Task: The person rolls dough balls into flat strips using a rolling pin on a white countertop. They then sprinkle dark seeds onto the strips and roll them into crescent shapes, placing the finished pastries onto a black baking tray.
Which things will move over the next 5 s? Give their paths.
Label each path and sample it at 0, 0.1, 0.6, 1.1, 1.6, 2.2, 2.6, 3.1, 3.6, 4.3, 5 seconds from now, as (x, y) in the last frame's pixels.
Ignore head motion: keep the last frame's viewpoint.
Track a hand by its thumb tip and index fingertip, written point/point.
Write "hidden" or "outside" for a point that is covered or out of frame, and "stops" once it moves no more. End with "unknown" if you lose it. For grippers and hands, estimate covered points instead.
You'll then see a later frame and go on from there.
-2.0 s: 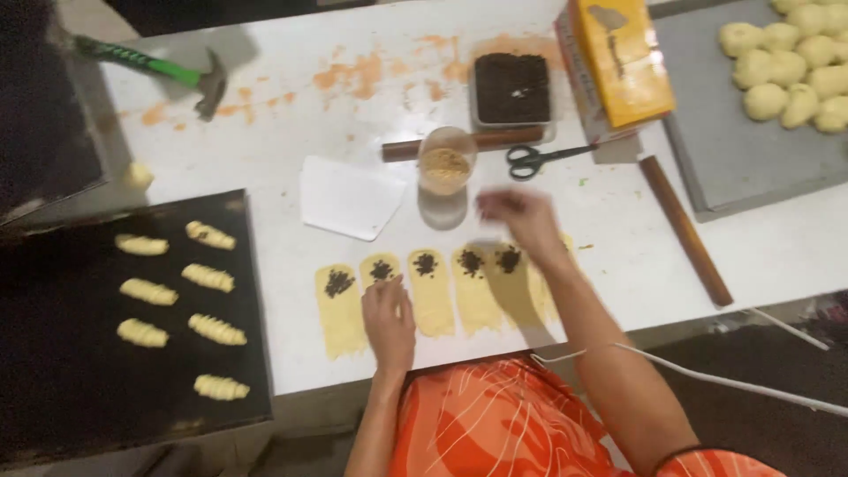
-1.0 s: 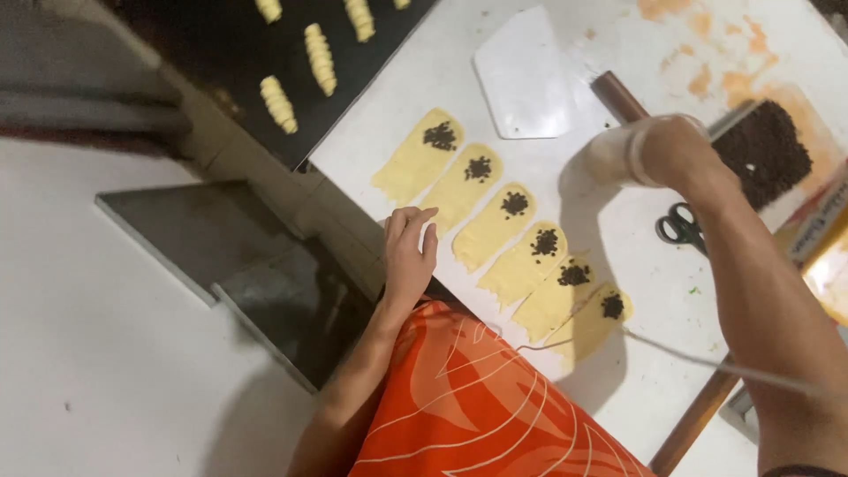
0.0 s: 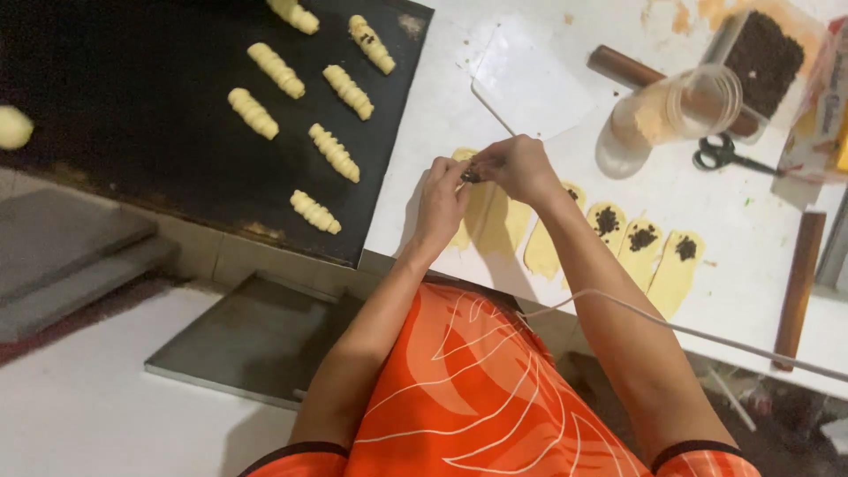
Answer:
pinch of chopped nuts: (473, 171) (469, 173) (525, 175) (533, 177) (562, 180) (604, 184) (631, 186) (575, 200) (614, 215) (629, 213) (673, 211)
left hand: (467, 185)/(470, 166) (468, 185)/(471, 166) (511, 189)/(515, 175) (536, 188)/(535, 172) (567, 210)/(566, 194) (533, 226)/(533, 212) (556, 212)/(562, 196) (577, 209)/(582, 193) (584, 193)/(591, 182) (587, 190)/(590, 187) (607, 241)/(603, 242)
right hand: (477, 177)/(473, 160) (477, 174)/(472, 159) (535, 178)/(525, 164) (546, 180)/(535, 168) (681, 132)/(661, 120) (661, 99)/(653, 90) (638, 189)/(629, 172) (582, 202)/(581, 192) (621, 227)/(617, 214) (637, 223)/(633, 211) (659, 99)/(651, 95)

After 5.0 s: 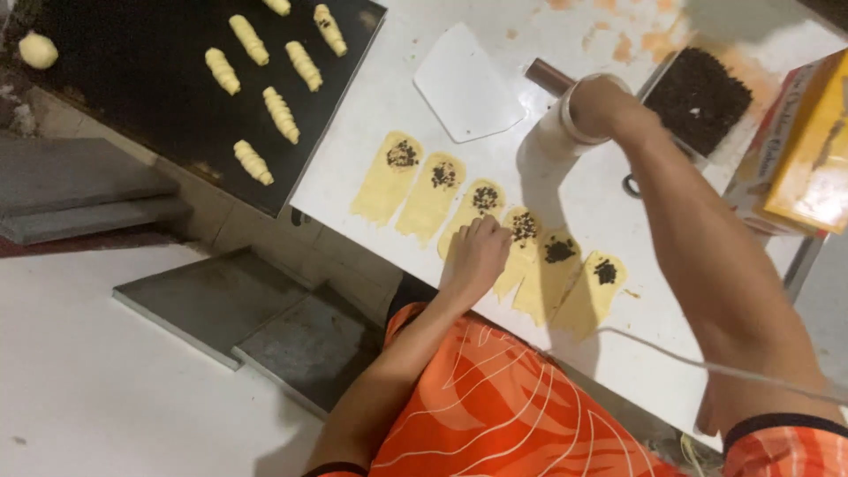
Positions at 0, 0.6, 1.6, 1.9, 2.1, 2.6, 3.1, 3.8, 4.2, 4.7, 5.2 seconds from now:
pinch of chopped nuts: (568, 218) (600, 216) (584, 257) (630, 290) (636, 293) (645, 287) (616, 262) (609, 269) (607, 277) stops
left hand: (505, 236)/(506, 239) (500, 255)/(504, 250) (570, 270)/(575, 254) (575, 292)/(579, 281) (583, 294)/(589, 285) (590, 289)/(595, 280) (593, 285)/(596, 273) (603, 285)/(601, 274) (466, 268)/(468, 259) (475, 265)/(468, 253) (478, 266)/(470, 253)
right hand: (592, 119)/(590, 116) (597, 214)/(606, 204) (585, 262)/(588, 254) (636, 295)/(636, 284) (644, 299)/(643, 289) (652, 296)/(650, 284) (626, 273)/(623, 261) (626, 278)/(618, 266) (645, 198)/(642, 193) (581, 116)/(571, 111) (636, 197)/(636, 163)

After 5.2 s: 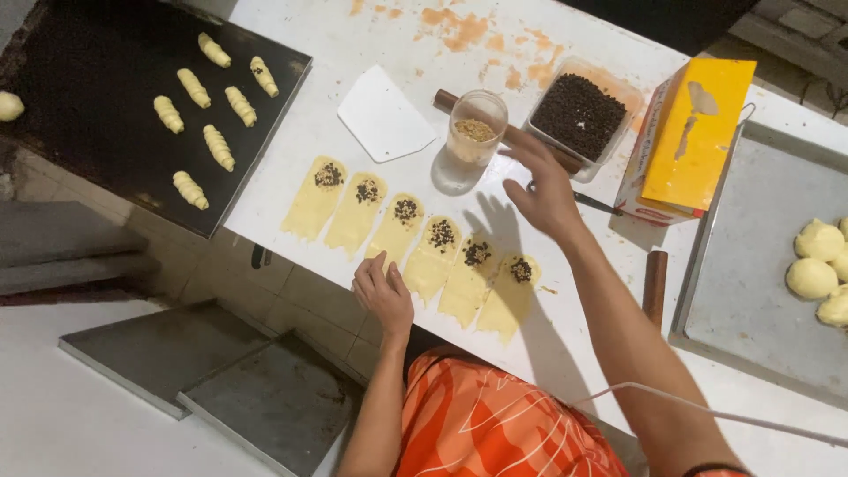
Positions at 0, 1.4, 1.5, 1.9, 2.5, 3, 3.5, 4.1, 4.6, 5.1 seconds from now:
right hand: (510, 182)/(502, 151) (582, 273)/(565, 296) (583, 272)/(567, 294) (569, 276)/(554, 279) (552, 280)/(550, 285) (560, 274)/(555, 299) (548, 219)/(545, 199) (500, 120)/(491, 123) (494, 115)/(499, 122) (526, 258)/(523, 251)

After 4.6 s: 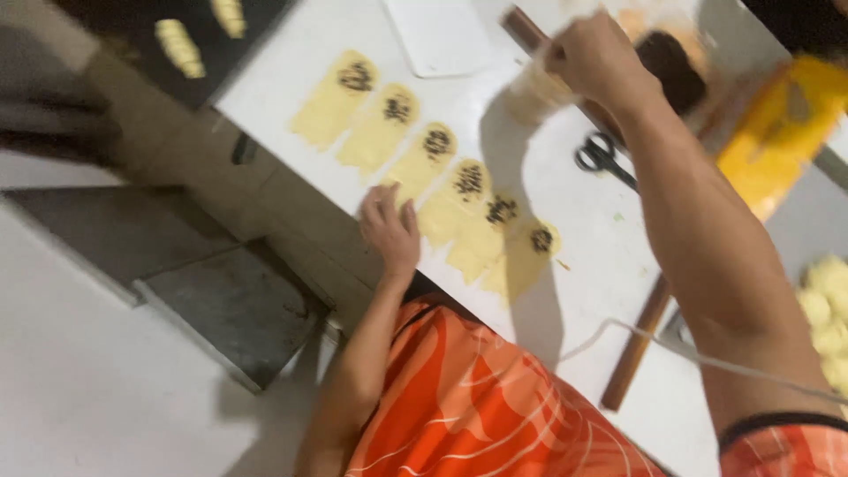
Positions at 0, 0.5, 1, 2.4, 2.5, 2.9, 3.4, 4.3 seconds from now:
left hand: (407, 200)/(395, 184) (410, 198)/(400, 183) (409, 199)/(401, 185) (524, 226)/(532, 223) (533, 223)/(537, 222) (545, 228)/(544, 226) (532, 240)/(540, 228) (426, 228)/(423, 217)
right hand: (572, 60)/(576, 70) (555, 233)/(553, 225) (551, 245)/(551, 237) (566, 243)/(570, 236) (565, 244)/(572, 233) (573, 239)/(571, 233) (664, 228)/(711, 185) (518, 340)/(530, 362)

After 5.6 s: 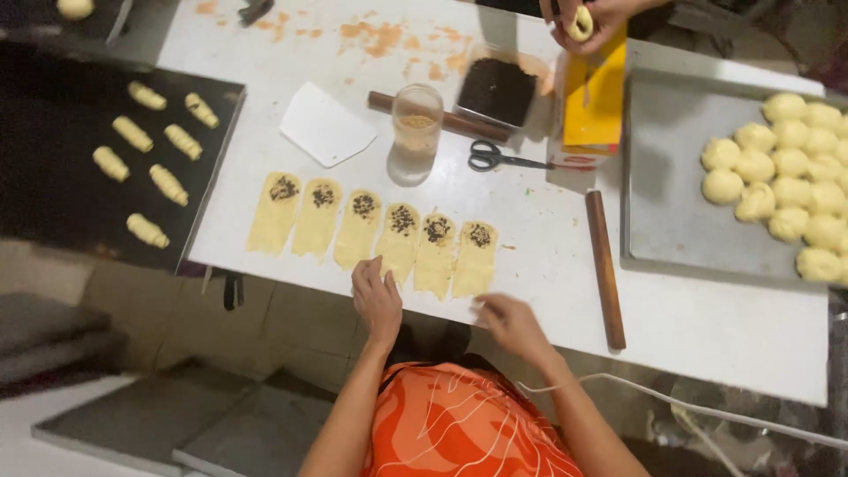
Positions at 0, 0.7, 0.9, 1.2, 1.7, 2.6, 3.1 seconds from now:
left hand: (387, 271)/(380, 258) (354, 275)/(351, 262) (320, 288)/(323, 280) (304, 259)/(308, 256) (306, 238)/(310, 244) (311, 228)/(313, 222) (472, 216)/(476, 222)
right hand: (482, 311)/(473, 300) (521, 265)/(513, 268) (524, 265)/(518, 268) (522, 270)/(514, 271) (529, 267)/(521, 275) (522, 257)/(520, 254) (498, 227)/(497, 221)

